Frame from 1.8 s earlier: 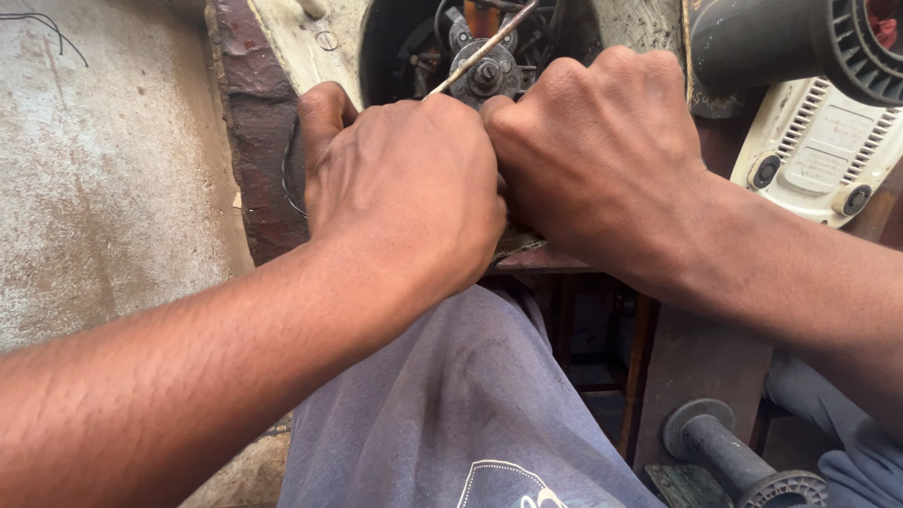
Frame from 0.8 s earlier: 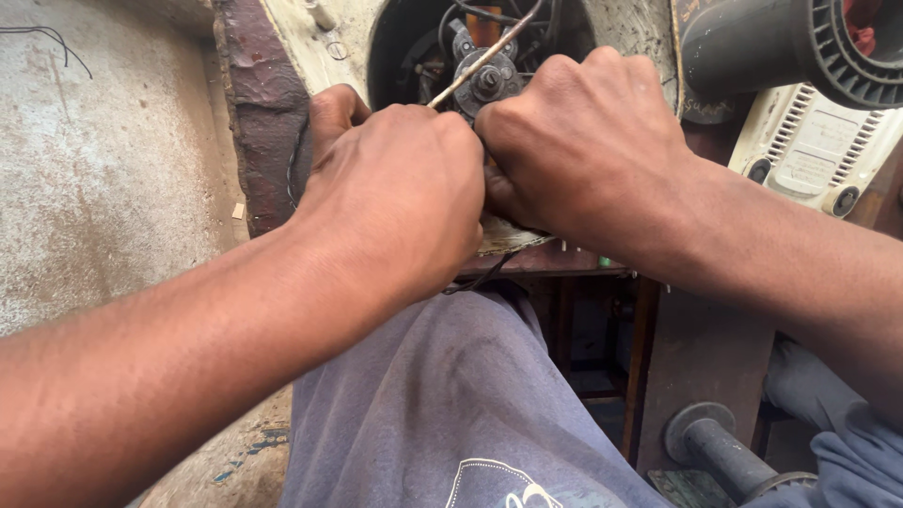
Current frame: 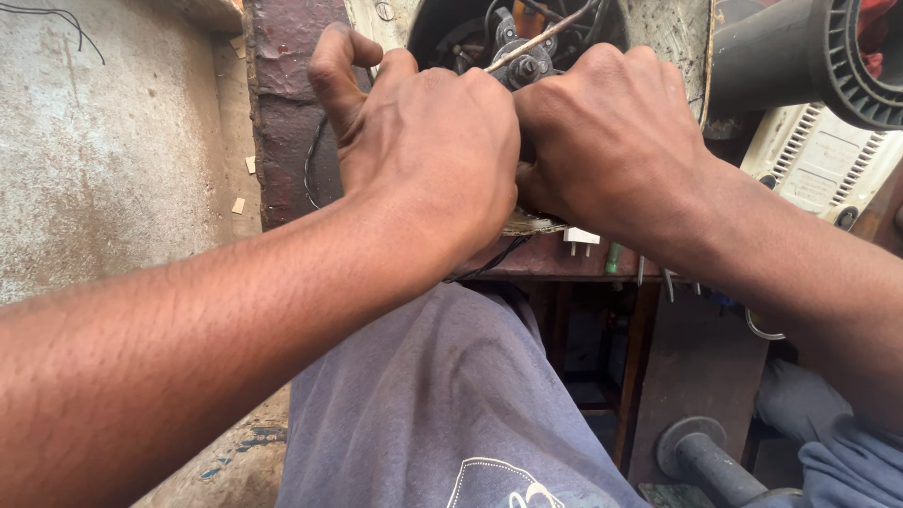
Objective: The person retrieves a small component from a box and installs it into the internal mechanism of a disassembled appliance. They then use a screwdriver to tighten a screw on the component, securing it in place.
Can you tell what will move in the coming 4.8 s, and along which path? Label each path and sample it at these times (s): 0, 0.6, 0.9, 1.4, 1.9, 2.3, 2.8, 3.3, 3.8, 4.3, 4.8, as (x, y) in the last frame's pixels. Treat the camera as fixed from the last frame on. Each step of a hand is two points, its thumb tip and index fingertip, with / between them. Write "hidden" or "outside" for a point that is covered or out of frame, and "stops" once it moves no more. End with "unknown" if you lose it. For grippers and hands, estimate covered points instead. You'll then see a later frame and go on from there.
cream appliance housing with motor: (525, 71) (522, 58) (525, 78) (512, 83) (550, 100) (530, 97) (498, 103) (525, 89) (591, 103) (641, 103) (608, 77)
left hand: (472, 169)/(459, 149) (496, 175)/(480, 167) (458, 158)/(460, 165) (464, 170)/(457, 174) (487, 168)/(478, 149) (483, 175)/(479, 147) (473, 176)/(459, 146) (472, 163)/(464, 139) (491, 187)/(474, 162) (553, 204)/(541, 149) (516, 206)/(531, 163)
right hand: (524, 167)/(552, 140) (531, 148)/(546, 125) (596, 99)/(611, 78) (665, 95)/(718, 72) (633, 209)/(681, 171) (604, 206)/(661, 167) (573, 222)/(611, 175) (596, 213)/(634, 204) (626, 185)/(706, 145) (631, 186)/(720, 161) (666, 213)/(760, 179)

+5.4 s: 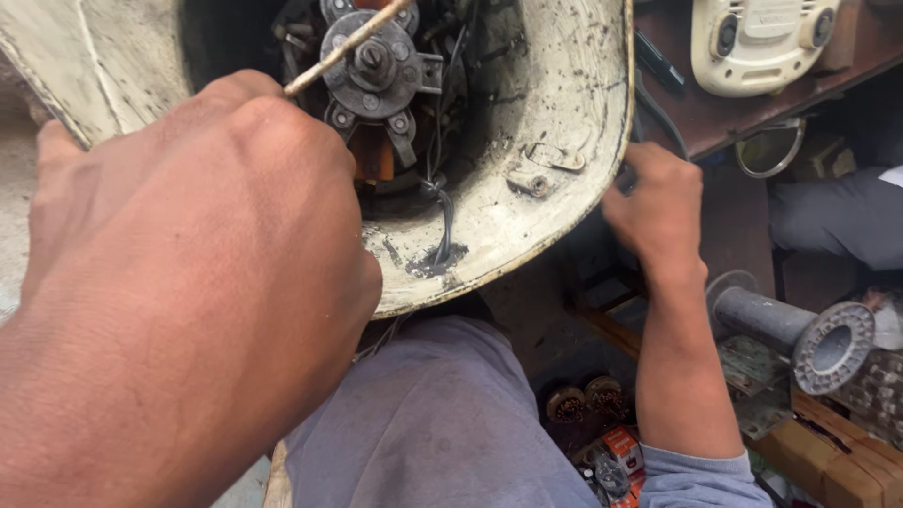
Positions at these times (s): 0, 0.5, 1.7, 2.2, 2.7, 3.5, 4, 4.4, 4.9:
cream appliance housing with motor: (374, 71) (393, 74) (440, 77) (431, 77) (415, 60) (347, 98) (302, 155) (349, 114) (323, 140)
small green-handled screwdriver: hidden (726, 266) (467, 184) (425, 184) (539, 183) (675, 181) (524, 137) hidden hidden
left hand: (309, 260)/(287, 243) (351, 228)/(349, 242) (340, 248)/(353, 179) (333, 218)/(333, 157) (359, 212)/(345, 145) (331, 224)/(304, 218) (312, 260)/(286, 230) (279, 240)/(302, 226) (190, 185)/(203, 137)
right hand: (604, 168)/(624, 148) (715, 297)/(710, 244) (441, 217)/(417, 160) (418, 229)/(394, 160) (402, 195)/(399, 160) (696, 200)/(685, 170) (539, 143)/(541, 115) (583, 196)/(591, 154) (439, 192)/(384, 174)

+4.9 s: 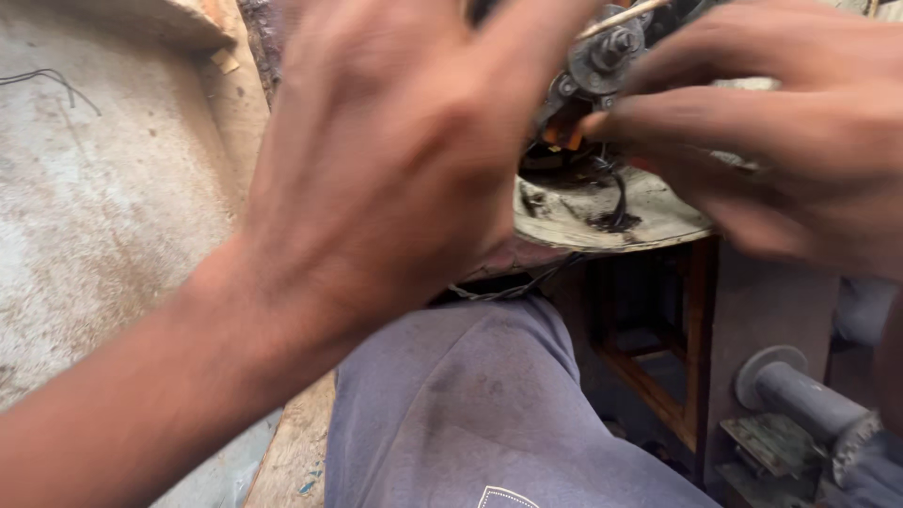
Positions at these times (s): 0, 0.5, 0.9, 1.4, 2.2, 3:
cream appliance housing with motor: (607, 71) (595, 48) (598, 37) (590, 50) (587, 44) (564, 54)
left hand: (487, 72)/(529, 29) (460, 114)/(418, 14) (462, 99)/(405, 2) (455, 104)/(405, 1) (453, 103)/(396, 3) (429, 102)/outside
right hand: (657, 160)/(622, 125) (601, 156)/(539, 124) (584, 161)/(558, 142) (557, 175)/(532, 145) (553, 182)/(538, 154) (545, 195)/(523, 158)

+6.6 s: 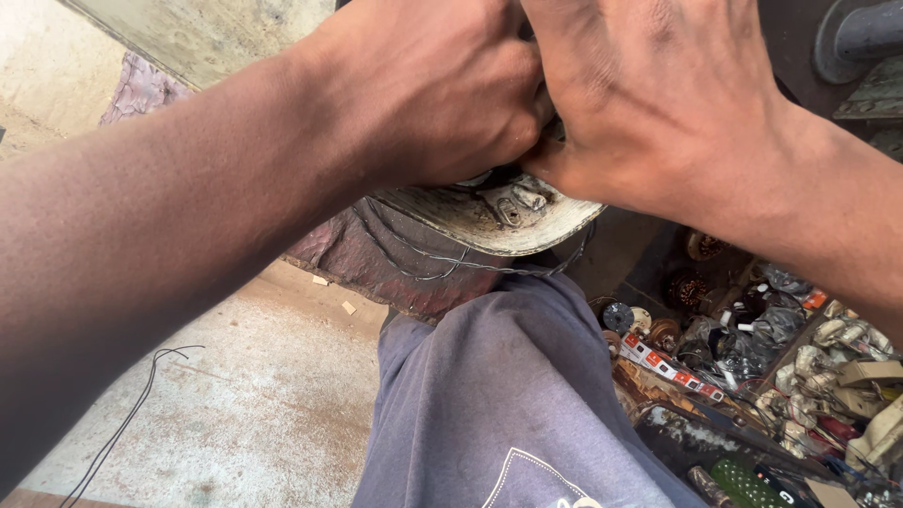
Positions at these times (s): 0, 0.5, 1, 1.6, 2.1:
cream appliance housing with motor: (437, 85) (438, 75) (421, 80) (456, 103) (485, 100)
left hand: (495, 116)/(469, 111) (491, 119)/(449, 123) (477, 121)/(431, 115) (487, 131)/(478, 110) (505, 138)/(558, 90)

